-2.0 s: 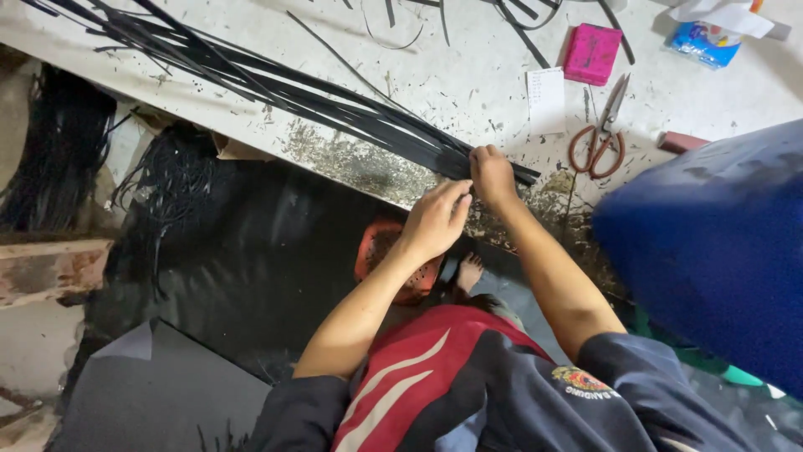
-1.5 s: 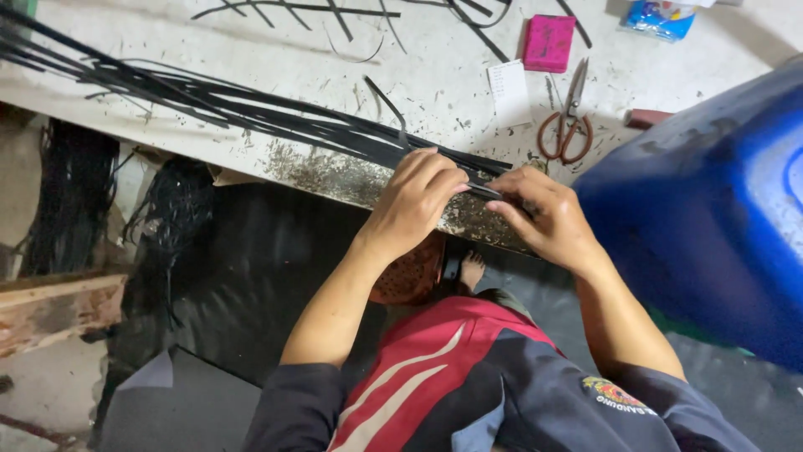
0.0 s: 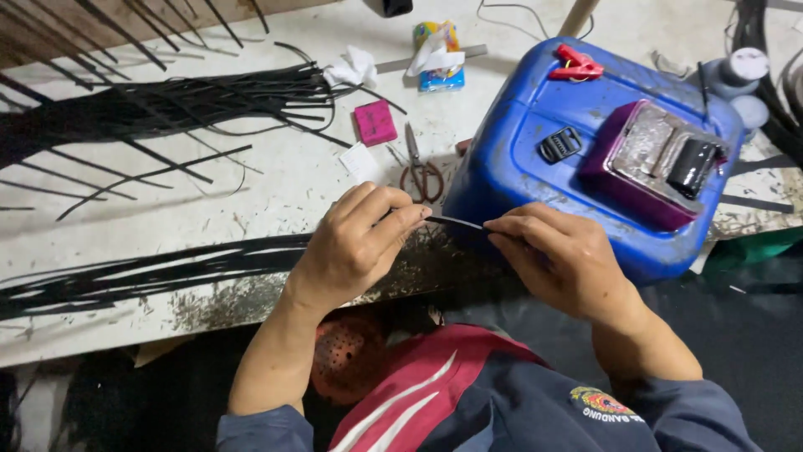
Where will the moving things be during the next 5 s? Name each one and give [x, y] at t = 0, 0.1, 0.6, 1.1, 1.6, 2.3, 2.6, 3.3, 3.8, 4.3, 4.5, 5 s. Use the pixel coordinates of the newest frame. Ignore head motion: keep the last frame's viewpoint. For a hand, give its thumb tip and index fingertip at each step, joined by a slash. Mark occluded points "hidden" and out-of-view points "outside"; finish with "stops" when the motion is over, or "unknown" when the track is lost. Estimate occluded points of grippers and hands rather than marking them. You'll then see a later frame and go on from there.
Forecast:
thin black strip: [433, 218] [447, 200] [571, 149] [638, 152] [637, 150] [667, 165] [668, 170] [671, 178] [674, 180] [677, 181] [676, 181] [683, 181]
left hand: [424, 219]/[428, 216] [440, 200]/[445, 197] [567, 144]/[574, 141] [626, 148]/[635, 144] [621, 148]/[630, 146] [659, 163]/[643, 163] [650, 170]/[648, 170] [643, 174]/[649, 177] [644, 174]/[648, 176] [645, 177]/[653, 178] [644, 176]/[648, 178] [651, 177]/[659, 176]
right hand: [490, 234]/[486, 229] [516, 215]/[511, 214] [607, 156]/[599, 159] [690, 175]/[675, 174] [679, 174]/[671, 170] [708, 190]/[698, 181] [709, 192]/[686, 176] [732, 208]/[709, 196] [730, 209]/[708, 195] [727, 206]/[704, 191] [718, 207]/[700, 187] [726, 197]/[715, 180]

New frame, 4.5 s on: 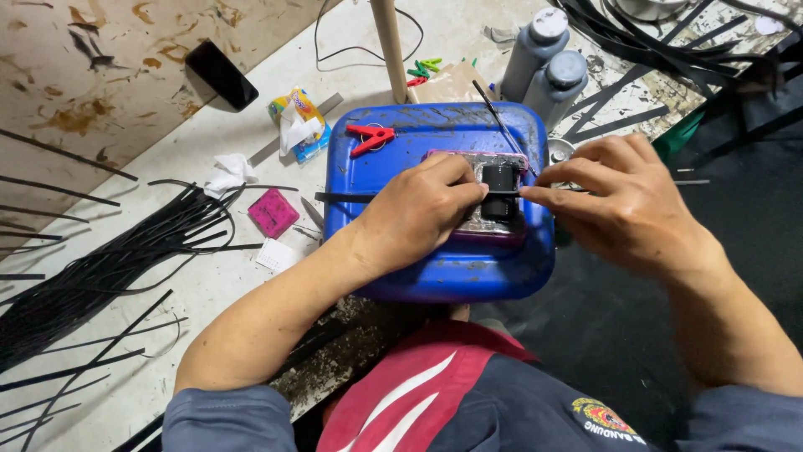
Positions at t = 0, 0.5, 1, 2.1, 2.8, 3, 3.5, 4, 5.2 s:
thin black strip: [502, 193] [505, 194] [509, 195] [512, 195] [496, 191] [513, 196] [510, 196] [511, 196] [525, 195]
right hand: [548, 200]/[521, 192] [545, 194]/[526, 186] [560, 195]/[538, 195] [556, 197]/[538, 197] [531, 197]/[503, 193] [563, 197]/[539, 194] [541, 200]/[524, 197] [537, 198]/[520, 195] [564, 197]/[531, 194]

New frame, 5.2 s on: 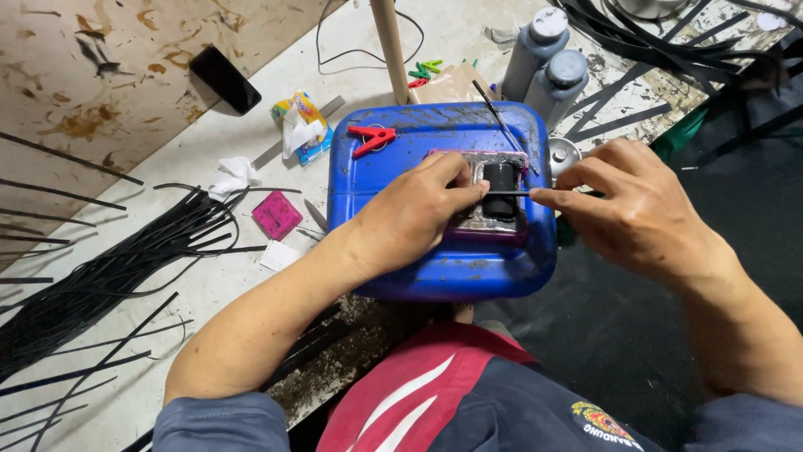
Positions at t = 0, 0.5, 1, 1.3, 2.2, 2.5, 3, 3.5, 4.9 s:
thin black strip: [524, 193] [549, 192] [573, 189] [586, 189] [602, 195] [615, 198] [633, 190] [658, 209] outside
left hand: [473, 201]/[488, 190] [471, 196]/[484, 191] [485, 192]/[488, 192] [491, 186]/[503, 186] [497, 183]/[497, 189] [505, 187]/[516, 187] [505, 180]/[524, 185] [505, 188]/[528, 195] outside
right hand: [564, 196]/[531, 193] [587, 190]/[563, 190] [613, 188]/[593, 191] [633, 191]/[605, 185] [647, 191]/[623, 192] [661, 193]/[643, 193] [684, 196]/[668, 189] [700, 211]/[691, 197] outside

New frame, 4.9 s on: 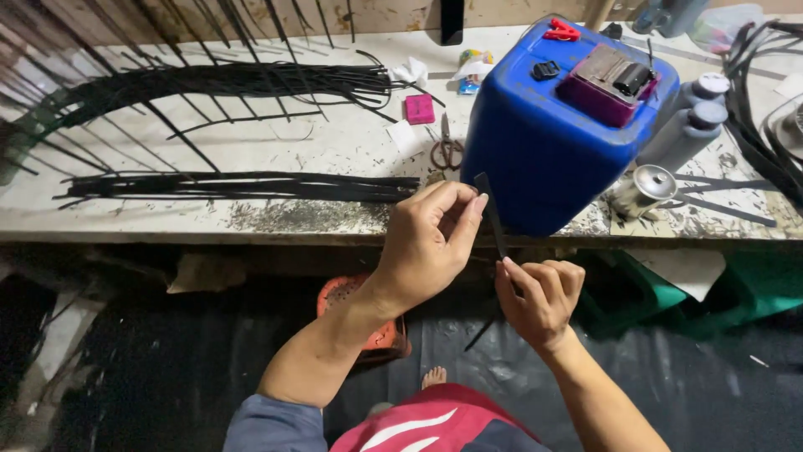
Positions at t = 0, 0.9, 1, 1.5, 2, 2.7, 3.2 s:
thin black strip: [502, 251] [258, 351] [219, 356] [59, 430] outside outside outside
left hand: [477, 199]/[479, 210] [239, 301]/[245, 298] [202, 312]/[207, 310] [37, 396]/[54, 388] outside outside outside
right hand: [502, 264]/[505, 259] [281, 325]/[276, 326] [242, 332]/[239, 332] [77, 408]/[69, 411] outside outside unknown

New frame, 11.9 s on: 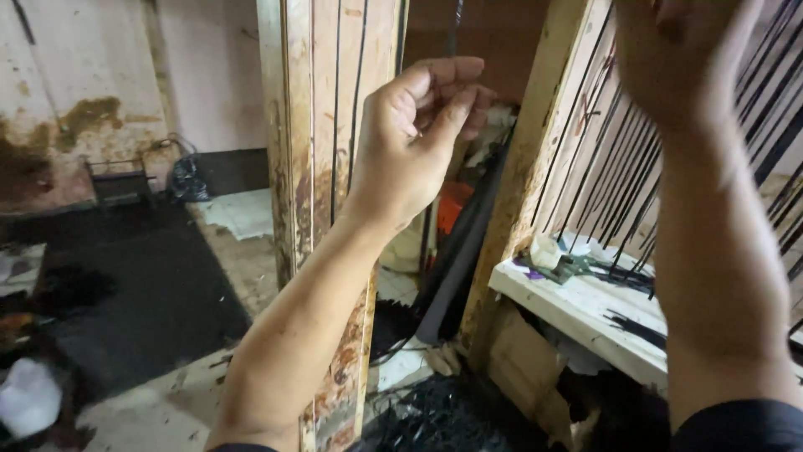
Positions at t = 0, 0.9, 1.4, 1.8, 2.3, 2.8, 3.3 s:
left hand: [470, 105]/[482, 73] [605, 417]/[616, 393] outside outside outside outside outside
right hand: outside/[660, 31] [627, 415]/[631, 422] outside outside outside outside outside

